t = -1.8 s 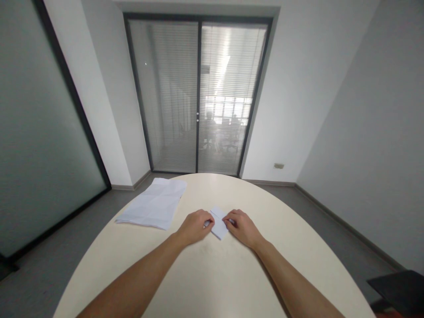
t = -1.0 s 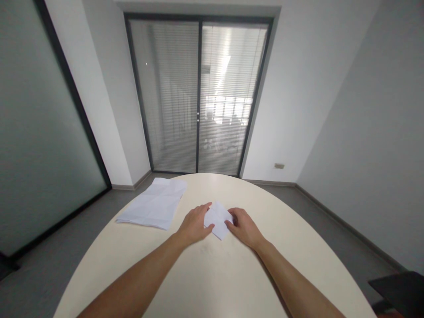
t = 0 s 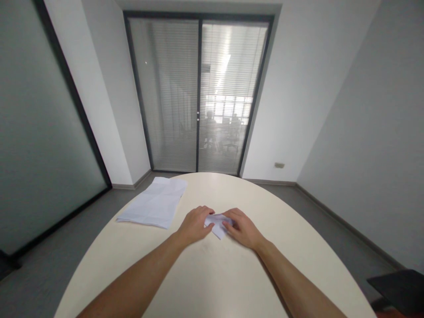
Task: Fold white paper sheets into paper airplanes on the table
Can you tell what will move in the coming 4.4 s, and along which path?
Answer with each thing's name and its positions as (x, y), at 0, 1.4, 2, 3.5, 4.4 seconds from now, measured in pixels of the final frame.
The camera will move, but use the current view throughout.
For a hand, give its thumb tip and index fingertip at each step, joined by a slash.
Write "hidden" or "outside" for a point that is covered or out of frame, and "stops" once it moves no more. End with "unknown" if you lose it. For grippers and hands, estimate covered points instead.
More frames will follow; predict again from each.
folded white paper boat: (218, 223) (216, 221) (218, 216) stops
left hand: (211, 224)/(214, 216) (212, 221)/(213, 219) (210, 218)/(214, 219) stops

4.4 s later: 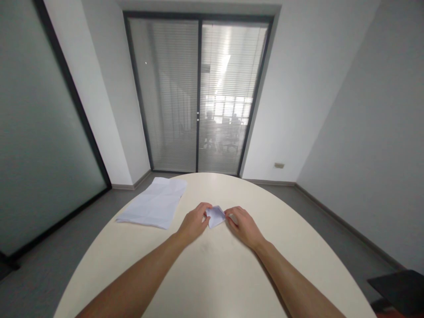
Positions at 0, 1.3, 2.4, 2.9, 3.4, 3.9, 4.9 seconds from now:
left hand: (207, 217)/(213, 209) (212, 217)/(213, 219) (212, 222)/(211, 209) (210, 215)/(211, 204) (212, 214)/(214, 215) (214, 223)/(219, 224) (211, 213)/(215, 208)
right hand: (230, 218)/(225, 217) (232, 220)/(222, 219) (225, 223)/(221, 214) (228, 218)/(223, 214) (228, 217)/(222, 213) (226, 223)/(220, 222) (228, 217)/(221, 208)

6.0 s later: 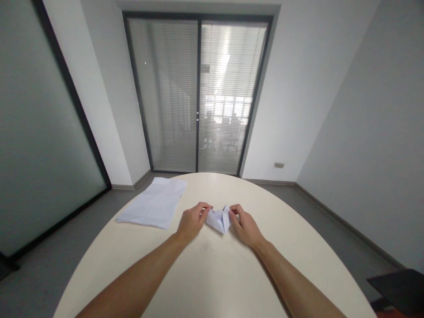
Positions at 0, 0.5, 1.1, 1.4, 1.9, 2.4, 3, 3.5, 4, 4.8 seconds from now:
folded white paper boat: (219, 220) (220, 214) (222, 209) (223, 208) (222, 208) (222, 209) (222, 215) (220, 212) (219, 213) (219, 216)
left hand: (208, 209)/(211, 208) (205, 206)/(206, 206) (203, 204)/(204, 203) (201, 203)/(203, 202) (208, 211)/(202, 194) (206, 210)/(205, 200) (207, 214)/(210, 213) (209, 212)/(209, 209) (209, 212)/(208, 207) (206, 212)/(206, 199)
right hand: (231, 212)/(229, 213) (235, 208)/(232, 208) (241, 204)/(241, 199) (241, 204)/(243, 195) (239, 207)/(244, 194) (233, 213)/(235, 197) (227, 222)/(224, 207) (227, 217)/(224, 210) (226, 215)/(225, 213) (227, 215)/(222, 211)

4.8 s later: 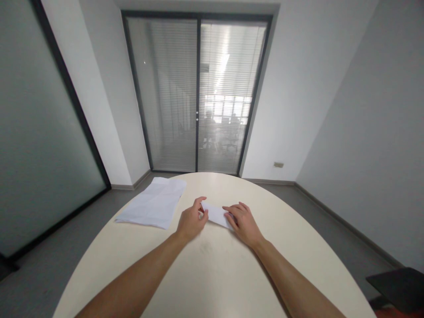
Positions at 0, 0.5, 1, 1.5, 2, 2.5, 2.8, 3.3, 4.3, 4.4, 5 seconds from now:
folded white paper boat: (219, 216) (220, 222) (217, 219) (217, 214) (217, 214) (215, 210) (214, 208) (221, 210) (242, 196) (250, 188) (271, 198)
left hand: (205, 211)/(205, 198) (215, 227)/(222, 221) (211, 221)/(214, 213) (208, 220)/(205, 201) (203, 215)/(198, 199) (202, 211)/(196, 194) (201, 208)/(197, 195) (211, 215)/(214, 209) (212, 222)/(214, 213) stops
right hand: (227, 214)/(222, 210) (225, 219)/(221, 215) (224, 223)/(218, 216) (227, 222)/(225, 205) (230, 218)/(228, 208) (229, 217)/(225, 217) (231, 216)/(226, 215) (234, 210)/(233, 209) (250, 200)/(247, 200) (259, 196)/(256, 196) (281, 205)/(280, 203)

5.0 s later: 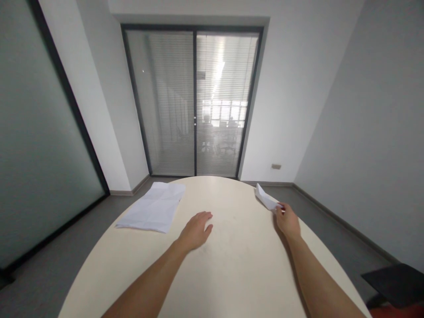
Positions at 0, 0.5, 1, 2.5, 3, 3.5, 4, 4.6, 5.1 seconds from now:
white paper sheet: (154, 207) (154, 207) (152, 204) (154, 204) (158, 198) (170, 187) (199, 200) (217, 214) (226, 223)
left hand: (210, 225)/(213, 217) (205, 220)/(208, 213) (179, 207)/(173, 196) (175, 207)/(170, 207) (168, 204)/(167, 207) (172, 196)/(174, 196) (202, 216)/(203, 218) (217, 231)/(217, 228) (222, 241)/(222, 225)
right hand: (277, 207)/(277, 204) (273, 201)/(278, 197) (236, 217)/(235, 212) (237, 216)/(235, 212) (238, 216)/(235, 212) (241, 210)/(237, 211) (240, 209)/(237, 210) (259, 199)/(254, 196) (222, 229)/(219, 215)

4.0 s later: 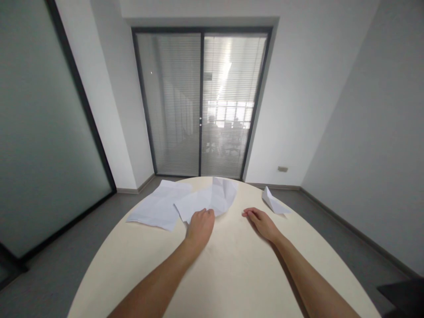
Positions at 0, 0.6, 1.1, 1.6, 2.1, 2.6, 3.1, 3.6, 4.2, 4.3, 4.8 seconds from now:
white paper sheet: (207, 201) (224, 215) (233, 225) (233, 225) (230, 229) (231, 228) (232, 225) (232, 227) (225, 220) stops
left hand: (209, 216)/(211, 219) (224, 232)/(224, 230) (229, 242)/(229, 226) (230, 240)/(227, 221) (225, 232)/(223, 218) (225, 227)/(221, 213) (223, 225)/(219, 212) unknown
right hand: (248, 211)/(244, 212) (268, 202)/(262, 199) (229, 231)/(226, 217) (241, 218)/(244, 209) (231, 226)/(229, 214) (239, 218)/(242, 208) (230, 225)/(227, 212) (239, 219)/(240, 209) (232, 225)/(229, 214) (231, 227)/(229, 214) (236, 220)/(237, 209)

